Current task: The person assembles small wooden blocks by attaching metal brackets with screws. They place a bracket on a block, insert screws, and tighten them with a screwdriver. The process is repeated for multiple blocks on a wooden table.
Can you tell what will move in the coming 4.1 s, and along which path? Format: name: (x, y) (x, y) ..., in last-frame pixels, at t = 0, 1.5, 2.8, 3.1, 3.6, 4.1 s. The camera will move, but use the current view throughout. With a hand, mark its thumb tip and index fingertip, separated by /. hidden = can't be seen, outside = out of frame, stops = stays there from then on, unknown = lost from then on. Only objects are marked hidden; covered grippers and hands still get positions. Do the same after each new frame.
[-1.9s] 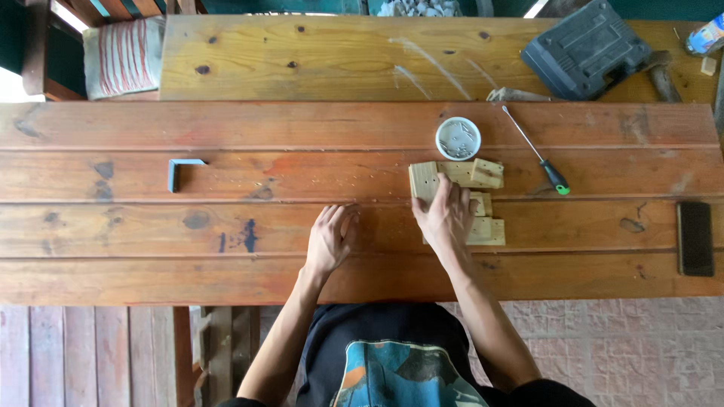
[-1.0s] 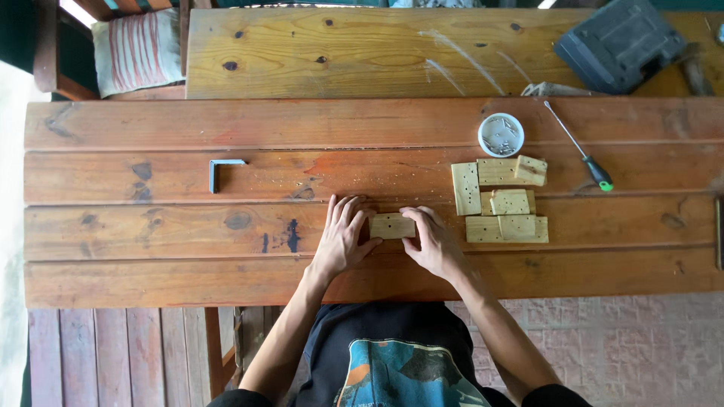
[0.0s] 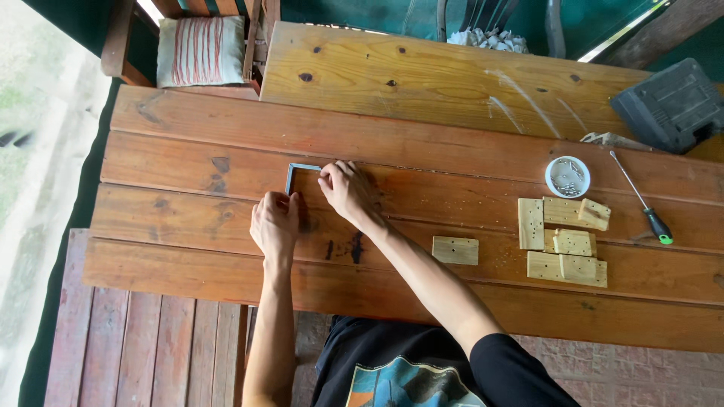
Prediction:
metal L-shaped bracket: (297, 168) (468, 240) stops
left hand: (297, 195)/(284, 204) (449, 245)/(445, 232) (470, 231)/(468, 223) (514, 193)/(510, 188) (563, 176)/(558, 171) (560, 181)/(557, 174)
right hand: (321, 180)/(324, 177) (482, 244)/(479, 234) (522, 239)/(521, 227) (574, 198)/(578, 191) (576, 178)/(577, 169) (584, 182)/(586, 178)

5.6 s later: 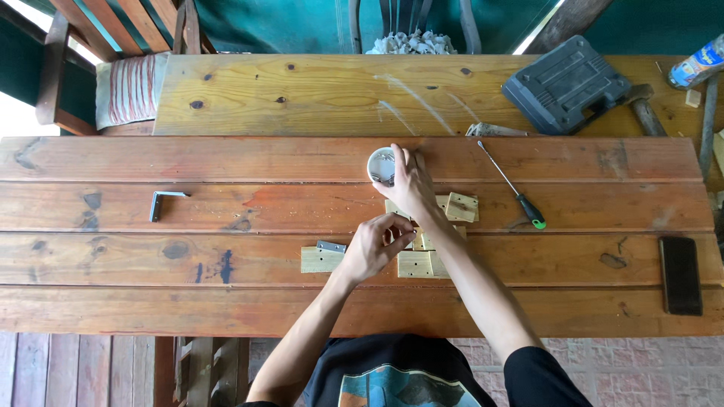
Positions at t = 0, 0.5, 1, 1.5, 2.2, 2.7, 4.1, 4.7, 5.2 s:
screwdriver with black and green handle: (515, 190) (515, 190) (515, 192) (481, 191) (326, 246) (331, 247) (344, 240) (339, 241) (330, 241)
small silver screw: (413, 231) (416, 224) (439, 230) (339, 237) hidden hidden (318, 249) stops
left hand: (412, 239)/(410, 230) (415, 229)/(414, 222) (441, 235)/(439, 227) (340, 242)/(341, 236) (313, 248)/(310, 244) (316, 251)/(316, 246) stops
right hand: (378, 184)/(393, 146) (458, 181)/(467, 174) (522, 212)/(534, 202) (490, 216)/(491, 210) (337, 256)/(333, 243) (343, 257)/(343, 236) (373, 243)/(358, 238) (356, 243)/(357, 241) (355, 242)/(349, 240)

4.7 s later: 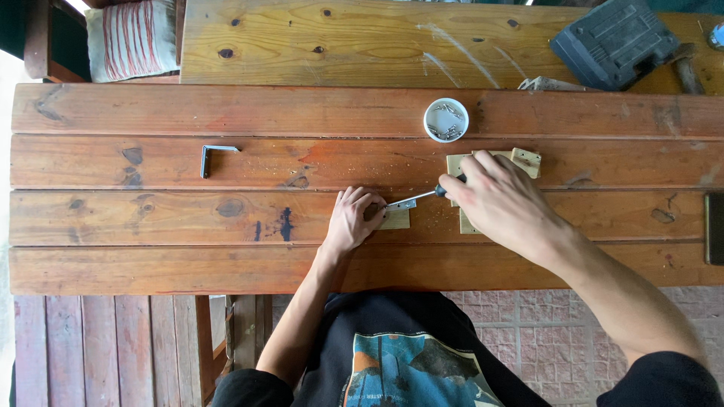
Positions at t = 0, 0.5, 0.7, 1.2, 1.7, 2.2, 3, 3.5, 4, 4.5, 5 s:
screwdriver with black and green handle: (432, 192) (421, 192) (421, 191) (418, 192) (404, 194) (409, 189) (407, 199) (405, 206) (407, 207) (399, 207) hidden
left hand: (384, 211)/(382, 204) (383, 211)/(381, 205) (384, 210)/(381, 204) (384, 209)/(381, 206) (384, 213)/(381, 206) (383, 213)/(380, 207) (382, 213)/(380, 207) (382, 212)/(381, 206) (383, 214)/(381, 207) (386, 231)/(383, 204) (386, 232)/(383, 204)
right hand: (457, 193)/(457, 191) (455, 192)/(447, 190) (451, 188)/(444, 186) (447, 184)/(442, 184) (436, 188)/(418, 185) (431, 206)/(404, 196) (402, 215)/(400, 202) (405, 214)/(425, 194) (425, 229)/(396, 214) (405, 219)/(410, 202) (386, 236)/(390, 215)

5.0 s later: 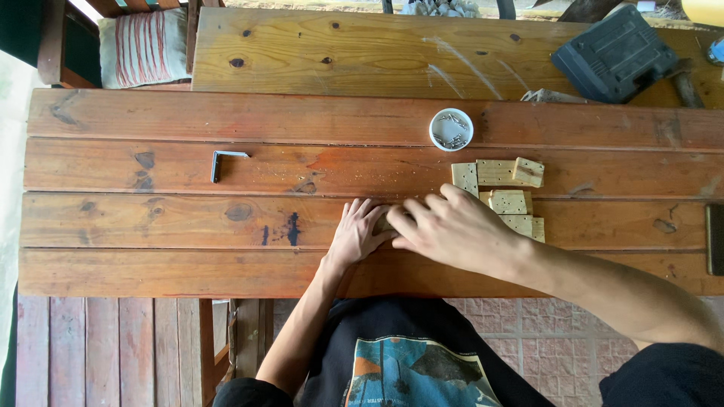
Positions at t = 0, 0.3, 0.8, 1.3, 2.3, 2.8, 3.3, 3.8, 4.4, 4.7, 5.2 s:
small wooden block with holes: (386, 224) (387, 223) (383, 225) (387, 222) (392, 225) (390, 214) (386, 210) stops
screwdriver with black and green handle: hidden hidden hidden hidden hidden (431, 190) (427, 182) (419, 177) (415, 182) stops
left hand: (392, 238)/(390, 211) (391, 238)/(390, 210) (388, 239)/(387, 211) (390, 237)/(390, 209) (392, 249)/(388, 209) (391, 232)/(388, 198) (387, 227)/(384, 195) stops
right hand: (396, 241)/(401, 220) (400, 235)/(411, 223) (419, 237)/(389, 229) (399, 235)/(418, 225) (421, 225)/(404, 218) (456, 187)/(438, 179) (451, 188)/(436, 168) (427, 178)/(439, 161) (434, 184)/(426, 167) (436, 185)/(430, 172) (424, 183)/(448, 167)

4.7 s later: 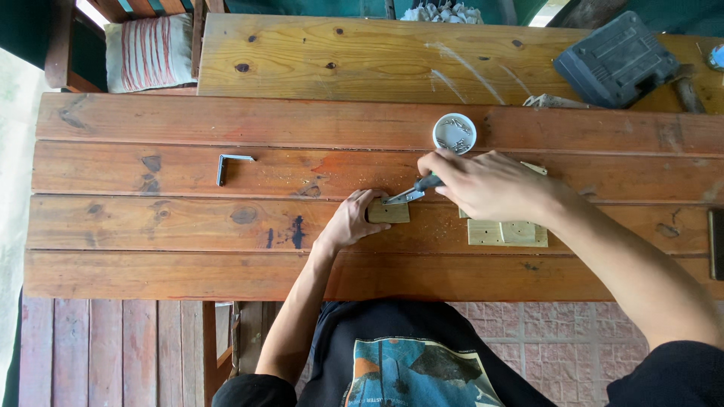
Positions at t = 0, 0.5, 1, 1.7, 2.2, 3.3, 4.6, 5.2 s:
right hand: (438, 188)/(432, 175) (426, 186)/(450, 171) (437, 192)/(421, 162) (429, 192)/(421, 157) (440, 200)/(434, 162) (434, 189)/(439, 180) (429, 212)/(432, 186) (411, 210)/(410, 205)

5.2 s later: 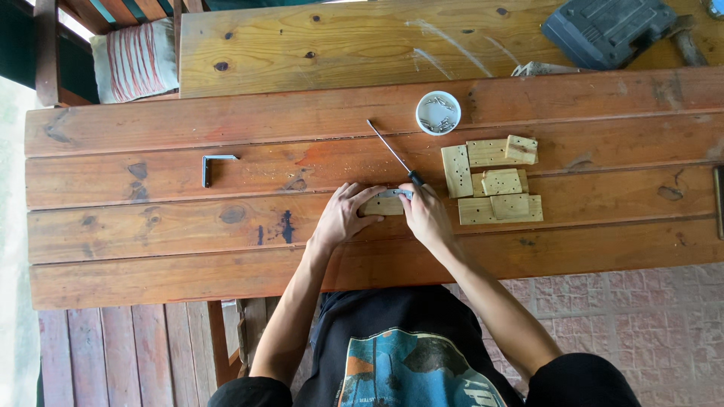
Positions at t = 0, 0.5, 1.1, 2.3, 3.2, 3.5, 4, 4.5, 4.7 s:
small wooden block with holes: (381, 205) (382, 205) (389, 205) (400, 200) stops
metal L-shaped bracket: (396, 193) (396, 195) (401, 196) (412, 186) stops
screwdriver with black and green handle: (403, 164) (403, 164) (403, 164) (403, 164) (403, 164) (403, 164) (410, 167) (470, 155) (468, 170)
small silver screw: hidden hidden hidden hidden (401, 169) (406, 184) (404, 190) stops
left hand: (384, 220)/(385, 186) (386, 220)/(386, 186) (388, 228)/(386, 189) (410, 130)/(408, 128) (402, 175)/(397, 169) (400, 187)/(403, 182) (399, 195)/(399, 190) stops
right hand: (400, 196)/(400, 191) (399, 196)/(400, 193) (409, 201)/(410, 177) (426, 117)/(428, 112) (406, 171)/(404, 170) (437, 168)/(435, 168) (423, 198)/(431, 180) (505, 161)/(499, 147) (501, 174)/(485, 160)

